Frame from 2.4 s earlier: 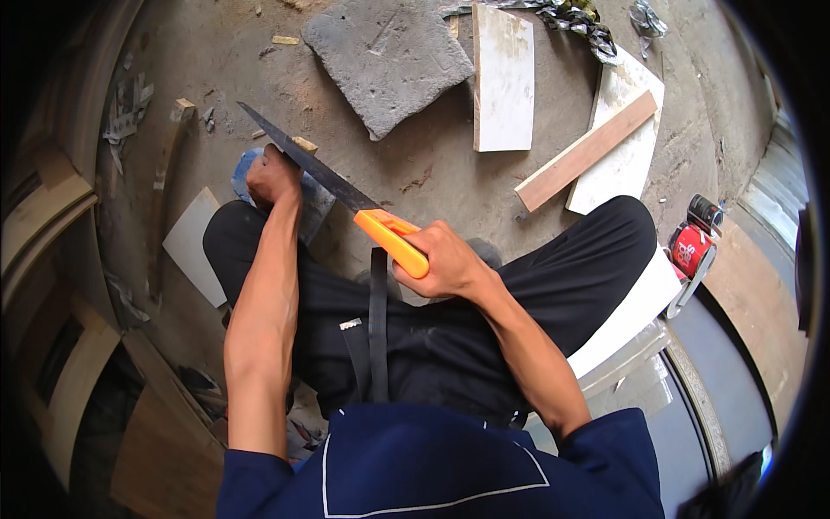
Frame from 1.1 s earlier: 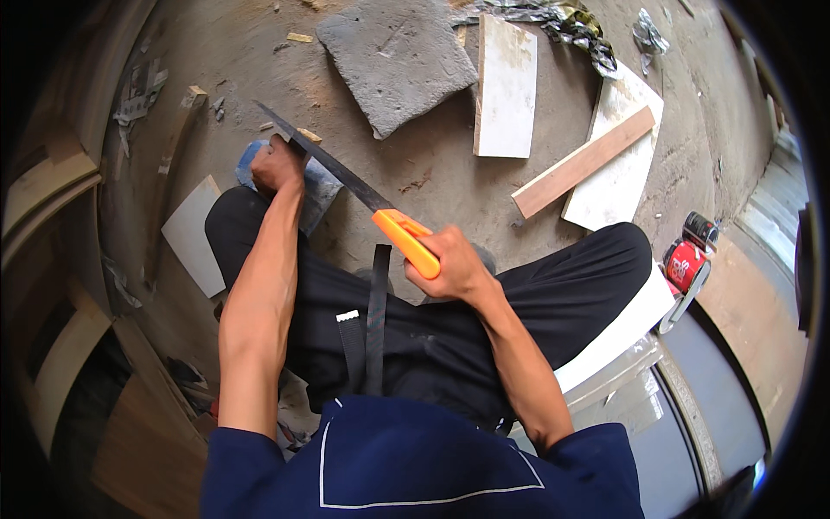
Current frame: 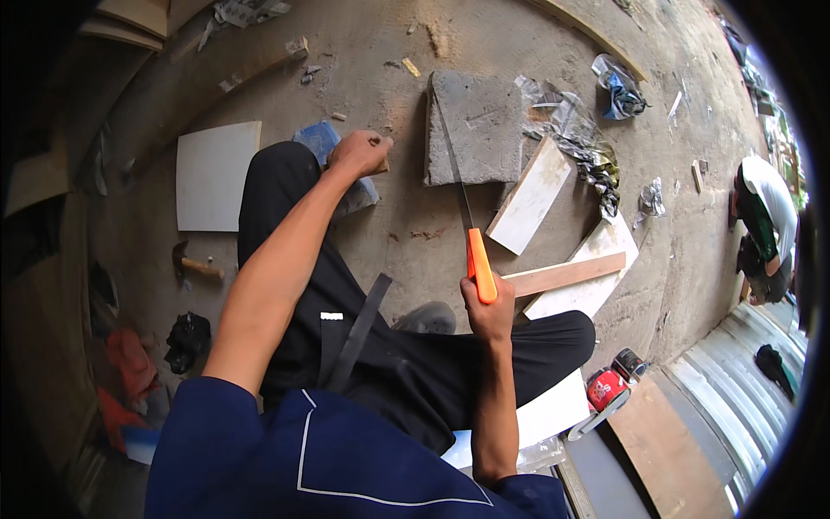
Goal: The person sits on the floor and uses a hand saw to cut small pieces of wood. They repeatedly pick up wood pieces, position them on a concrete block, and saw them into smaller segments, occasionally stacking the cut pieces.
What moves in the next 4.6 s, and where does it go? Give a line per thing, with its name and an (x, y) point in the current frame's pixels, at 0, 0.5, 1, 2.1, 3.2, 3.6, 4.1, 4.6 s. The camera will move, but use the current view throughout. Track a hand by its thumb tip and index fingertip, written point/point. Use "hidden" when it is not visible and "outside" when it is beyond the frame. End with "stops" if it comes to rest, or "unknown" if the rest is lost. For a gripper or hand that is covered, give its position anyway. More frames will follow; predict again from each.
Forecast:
hand saw with orange handle: (464, 208) (466, 210) (395, 172) (382, 173) (391, 210) (382, 176) (380, 174) (384, 169)
left hand: (383, 142)/(378, 149) (381, 125)/(371, 126) (362, 130)/(355, 142) (347, 144)/(347, 147) (355, 136)/(349, 145) stops
right hand: (462, 280)/(471, 289) (453, 278)/(462, 283) (372, 237)/(386, 241) (372, 243)/(382, 251) (393, 295)/(401, 296) (376, 249)/(388, 256) (378, 248)/(385, 250) (378, 242)/(385, 243)

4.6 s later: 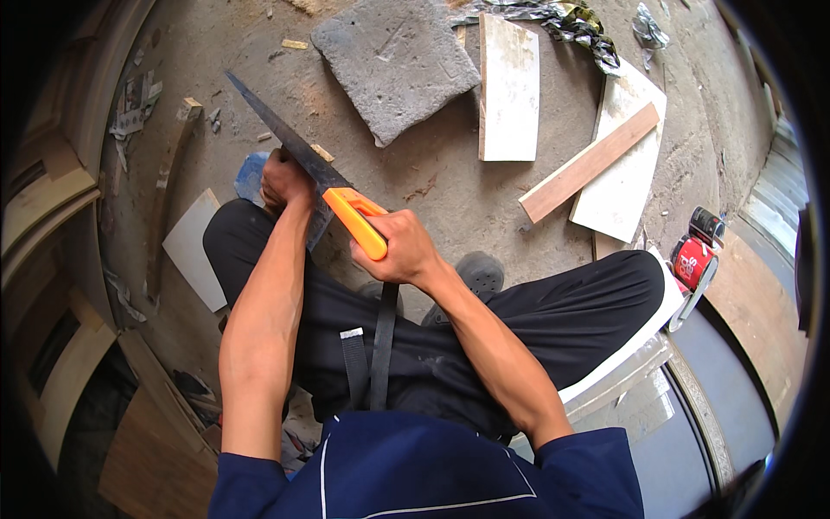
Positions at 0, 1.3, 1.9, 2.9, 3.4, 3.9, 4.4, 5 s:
hand saw with orange handle: (316, 171) (327, 180) (364, 210) (331, 181) (336, 180) (369, 206) (356, 197) (352, 200)
right hand: (356, 246)/(365, 241) (377, 255)/(383, 251) (415, 292)/(418, 285) (367, 258)/(380, 255) (384, 256)/(390, 252) (412, 280)/(420, 276) (401, 278)/(406, 270) (384, 282)/(396, 276)

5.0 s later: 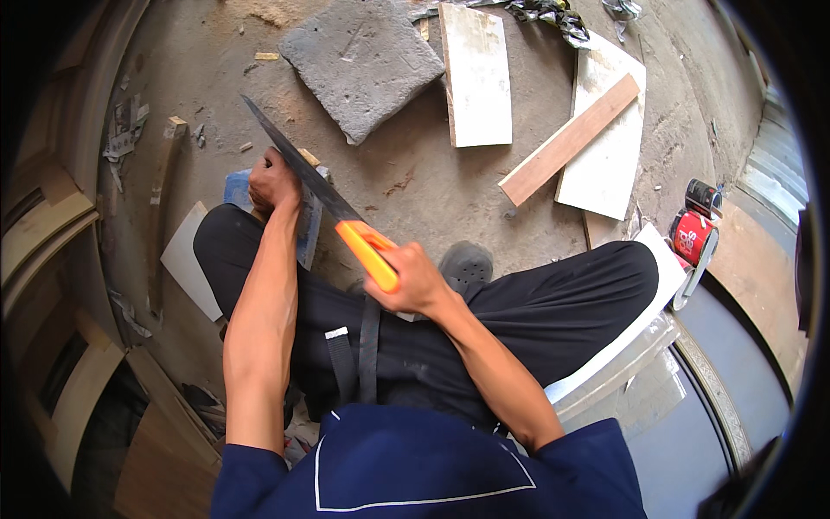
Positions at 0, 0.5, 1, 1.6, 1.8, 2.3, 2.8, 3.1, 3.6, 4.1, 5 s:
hand saw with orange handle: (328, 197) (316, 179) (329, 178) (348, 182) (335, 181) (316, 167) (321, 162) (310, 161) stops
right hand: (365, 275)/(377, 269) (369, 261)/(380, 253) (381, 254)/(397, 247) (389, 246)/(397, 240) (391, 252)/(399, 246) (374, 244)/(388, 234) (382, 237)/(383, 221) (375, 230)/(382, 221) (373, 227)/(374, 218) (370, 225)/(369, 215) (363, 220)/(338, 184)

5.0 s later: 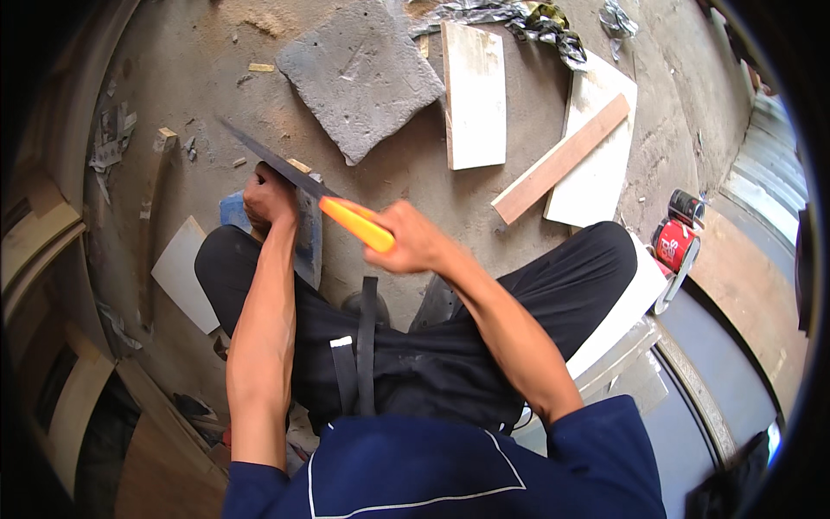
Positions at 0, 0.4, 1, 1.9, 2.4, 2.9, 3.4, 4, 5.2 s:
hand saw with orange handle: (311, 187) (322, 204) (348, 214) (421, 105) (365, 124) (354, 100) (358, 76) (355, 76) (354, 93)
short brown wood block: (294, 169) (291, 172) (287, 178) (272, 179) (240, 330) (265, 411) (273, 429) (263, 415) (271, 317)
left hand: (260, 164)/(269, 177) (257, 166)/(264, 177) (256, 164)/(264, 176) (295, 184)/(273, 161) (285, 337)/(183, 275) (240, 409)/(172, 343) (207, 427)/(166, 356) (216, 394)/(179, 368) (239, 325)/(210, 324)
right hand: (364, 247)/(338, 211) (374, 273)/(388, 262) (384, 277)/(397, 267) (411, 178)/(429, 166) (385, 176)/(390, 161) (396, 166)/(398, 148) (398, 138)/(400, 120) (389, 138)/(395, 128) (221, 302)/(239, 277)

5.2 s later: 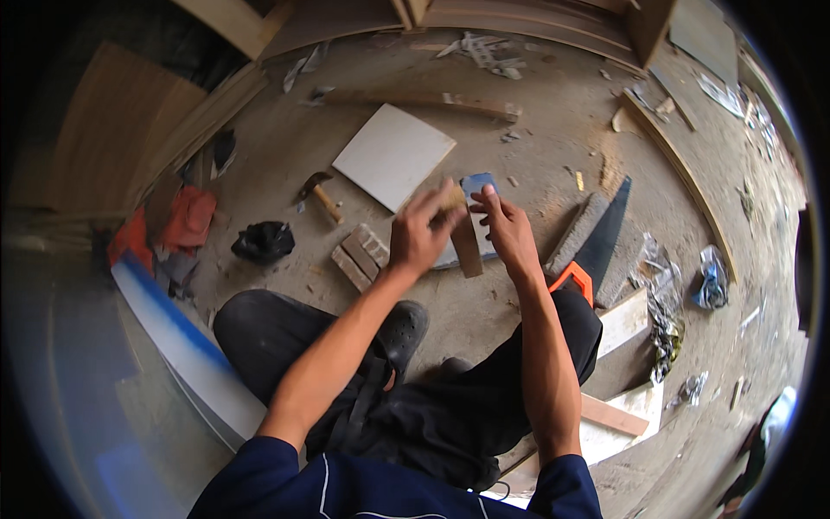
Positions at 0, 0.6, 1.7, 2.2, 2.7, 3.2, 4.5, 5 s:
short brown wood block: (463, 236) (415, 177) (405, 206) (410, 211) (408, 198) (406, 205) (469, 309) (455, 307)
short brown wood block: (375, 247) (375, 247) (375, 247) (381, 259) (336, 209) (344, 229) (396, 252) (408, 274)
left hand: (462, 209)/(450, 181) (360, 115)/(391, 129) (382, 194)/(376, 200) (388, 231)/(372, 222) (370, 215)/(361, 189) (369, 236)/(358, 214) (414, 214)/(466, 204) (438, 209)/(482, 241)
right hand: (478, 193)/(476, 204) (442, 226)/(457, 204) (405, 216)/(420, 204) (409, 222)/(425, 208) (405, 212)/(418, 196) (402, 220)/(417, 205) (461, 285)/(489, 269) (451, 300)/(472, 285)

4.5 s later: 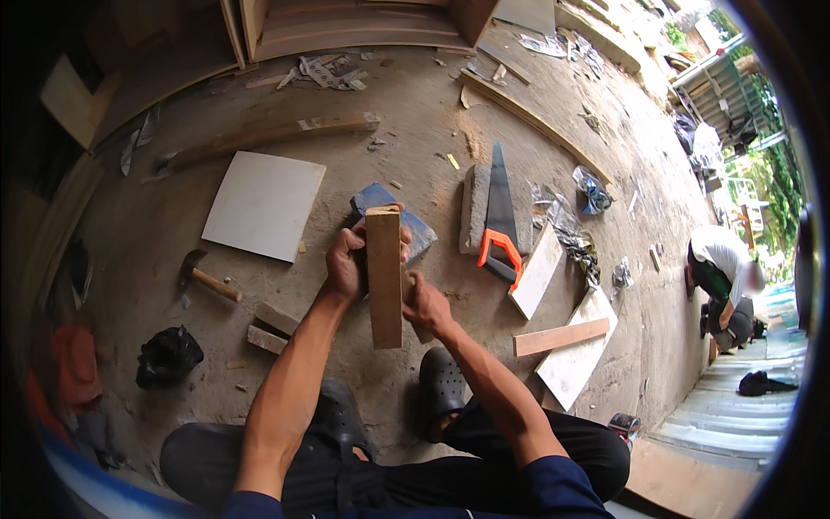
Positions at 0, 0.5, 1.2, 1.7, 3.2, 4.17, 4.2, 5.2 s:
hand saw with orange handle: (501, 218) (501, 218) (501, 218) (501, 218) (527, 213) (442, 243) (442, 242) (451, 242)
short brown wood block: (419, 318) (404, 324) (384, 333) stops
short brown wood block: (384, 276) (412, 292) (460, 251) (522, 226) (429, 228) (437, 227) (437, 228) (438, 221)
left hand: (357, 236)/(401, 208) (386, 219)/(439, 235) (473, 172)/(497, 195) (505, 209)/(493, 192) (423, 237)/(413, 219) (398, 226)/(394, 231) (399, 227)/(394, 232) (398, 212)/(387, 224)
right hand: (396, 302)/(413, 274) (386, 324)/(395, 300) (524, 196)/(509, 176) (507, 198)/(504, 185) (526, 243)/(531, 252) (436, 313)/(440, 310) (438, 314)/(442, 310) (453, 309)/(457, 307)

